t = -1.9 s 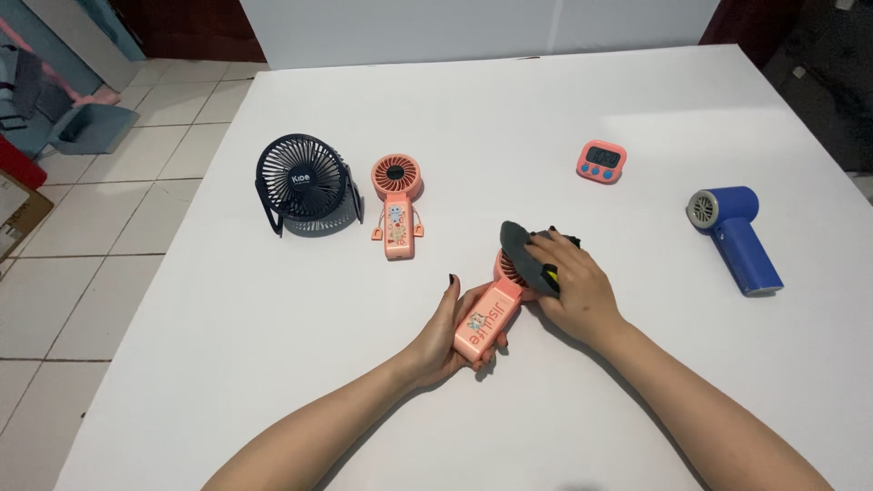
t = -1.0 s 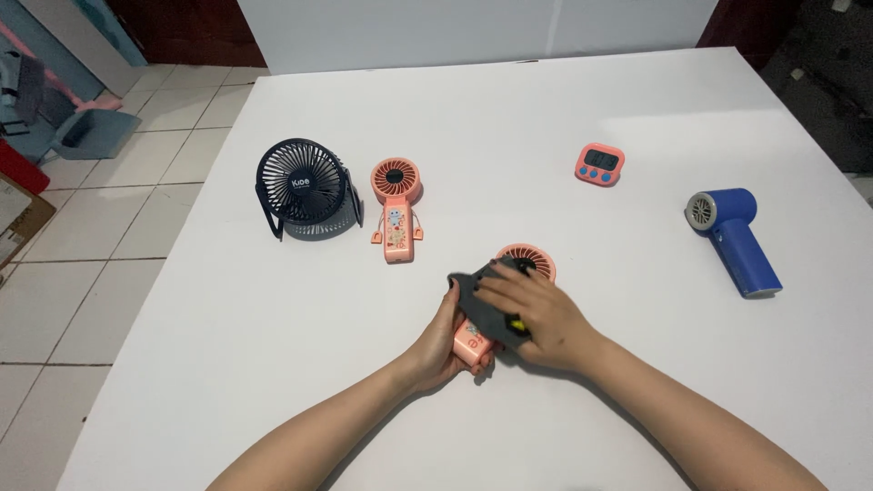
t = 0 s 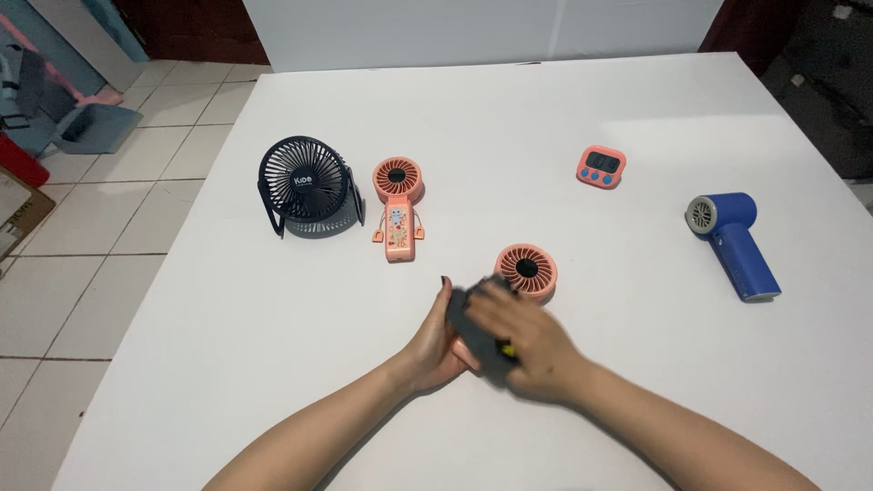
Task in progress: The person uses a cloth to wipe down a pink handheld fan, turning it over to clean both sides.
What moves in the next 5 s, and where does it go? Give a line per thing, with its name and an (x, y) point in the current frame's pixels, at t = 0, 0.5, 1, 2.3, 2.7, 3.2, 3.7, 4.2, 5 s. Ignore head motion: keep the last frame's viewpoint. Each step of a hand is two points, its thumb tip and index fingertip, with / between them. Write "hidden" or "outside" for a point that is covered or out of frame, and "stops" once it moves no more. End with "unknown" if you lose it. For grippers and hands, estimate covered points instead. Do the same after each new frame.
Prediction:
pink Jisulife handheld fan: (501, 303) (500, 304) (500, 299) (512, 294) (516, 291) (517, 295) (513, 295) (512, 302) (503, 292)
dark gray cloth with yellow patch: (483, 329) (491, 321) (524, 268) (496, 310) (503, 301) (538, 264) (464, 354) (461, 360) (492, 311)
left hand: (446, 285)/(498, 297) (435, 282)/(492, 294) (440, 276)/(498, 285) (486, 341)/(492, 320) (489, 336)/(494, 304) (491, 333)/(497, 301) (466, 303)/(499, 308) (472, 314)/(498, 320) (481, 309)/(501, 317)
right hand: (492, 353)/(472, 306) (505, 355)/(483, 300) (537, 297)/(521, 256) (512, 333)/(488, 291) (534, 332)/(495, 285) (537, 286)/(526, 250) (492, 375)/(462, 328) (487, 385)/(452, 335) (504, 345)/(474, 309)

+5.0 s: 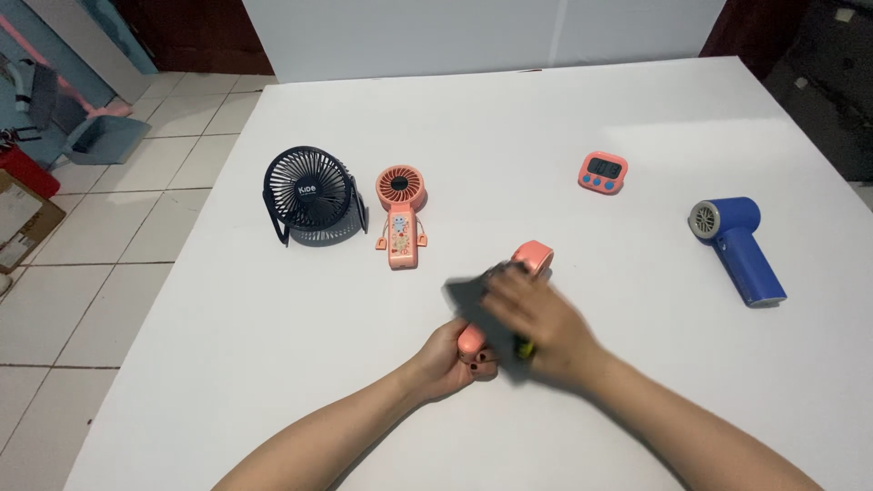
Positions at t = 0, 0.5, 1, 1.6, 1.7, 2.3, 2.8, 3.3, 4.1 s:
pink Jisulife handheld fan: (505, 297) (507, 300) (508, 303) (506, 302) (507, 299) (509, 308) (510, 312) stops
dark gray cloth with yellow patch: (494, 316) (489, 323) (485, 334) (481, 339) (471, 348) (530, 279) (539, 267) (532, 272) (489, 347)
left hand: (483, 315)/(503, 323) (482, 320)/(504, 329) (477, 315)/(499, 329) (476, 311)/(501, 321) (471, 315)/(496, 320) (490, 319)/(503, 303) (488, 328)/(501, 299) (462, 293)/(511, 302) (453, 298)/(506, 312)
right hand: (505, 351)/(475, 315) (500, 358)/(476, 318) (502, 362)/(473, 323) (484, 367)/(475, 316) (483, 365)/(463, 332) (528, 313)/(525, 266) (552, 304)/(538, 261) (546, 302)/(532, 264) (504, 380)/(466, 338)

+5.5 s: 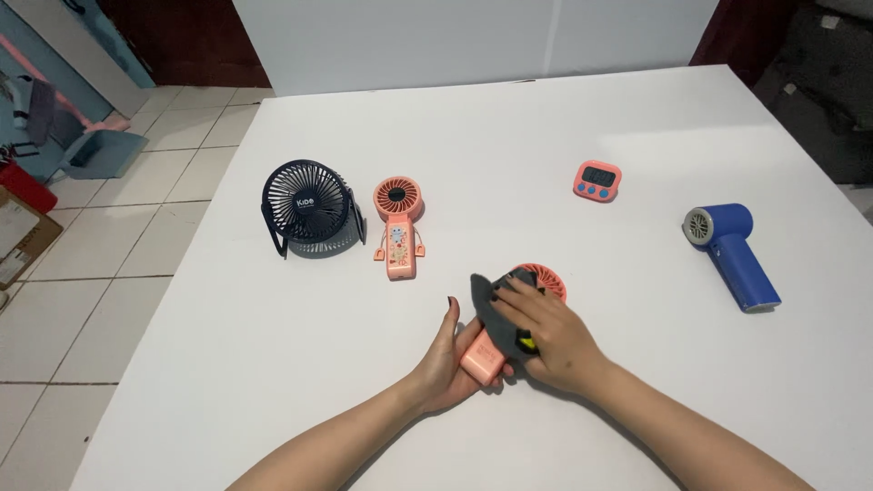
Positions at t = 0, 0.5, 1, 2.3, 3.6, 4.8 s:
dark gray cloth with yellow patch: (506, 315) (508, 314) (506, 316) (507, 316) (499, 326) (471, 383)
right hand: (522, 350)/(494, 302) (515, 367)/(495, 309) (523, 352)/(495, 308) (511, 367)/(493, 314) (526, 364)/(489, 321) (510, 409)/(462, 370)

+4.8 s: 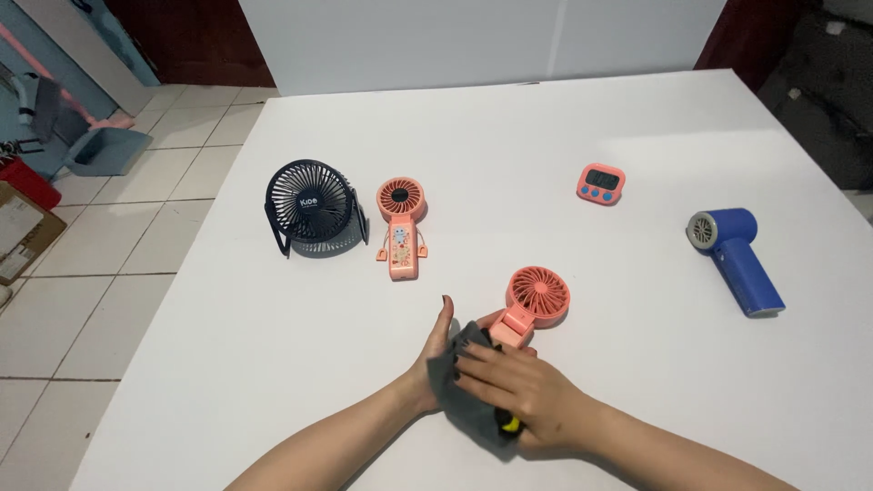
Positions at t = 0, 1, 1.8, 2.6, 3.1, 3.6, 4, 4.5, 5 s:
dark gray cloth with yellow patch: (473, 385) (472, 384) (488, 360) (506, 324) (497, 332) (512, 311) (491, 342) (495, 338) (498, 330)
right hand: (511, 411)/(464, 371) (523, 414)/(463, 382) (512, 384)/(485, 337) (512, 375)/(494, 323) (526, 372)/(493, 322) (529, 353)/(507, 303) (516, 379)/(480, 340) (518, 377)/(483, 338) (519, 374)/(487, 327)

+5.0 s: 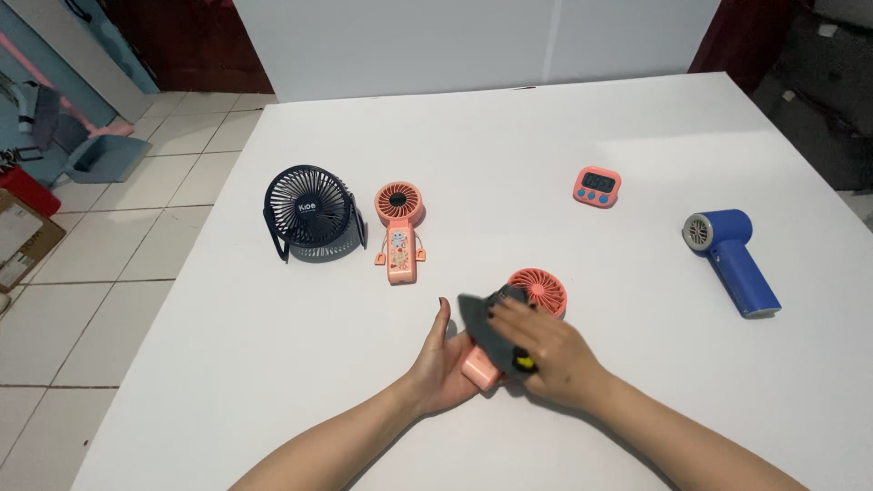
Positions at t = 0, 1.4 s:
dark gray cloth with yellow patch: (496, 331) (483, 351)
right hand: (518, 376)/(485, 329) (502, 384)/(474, 342)

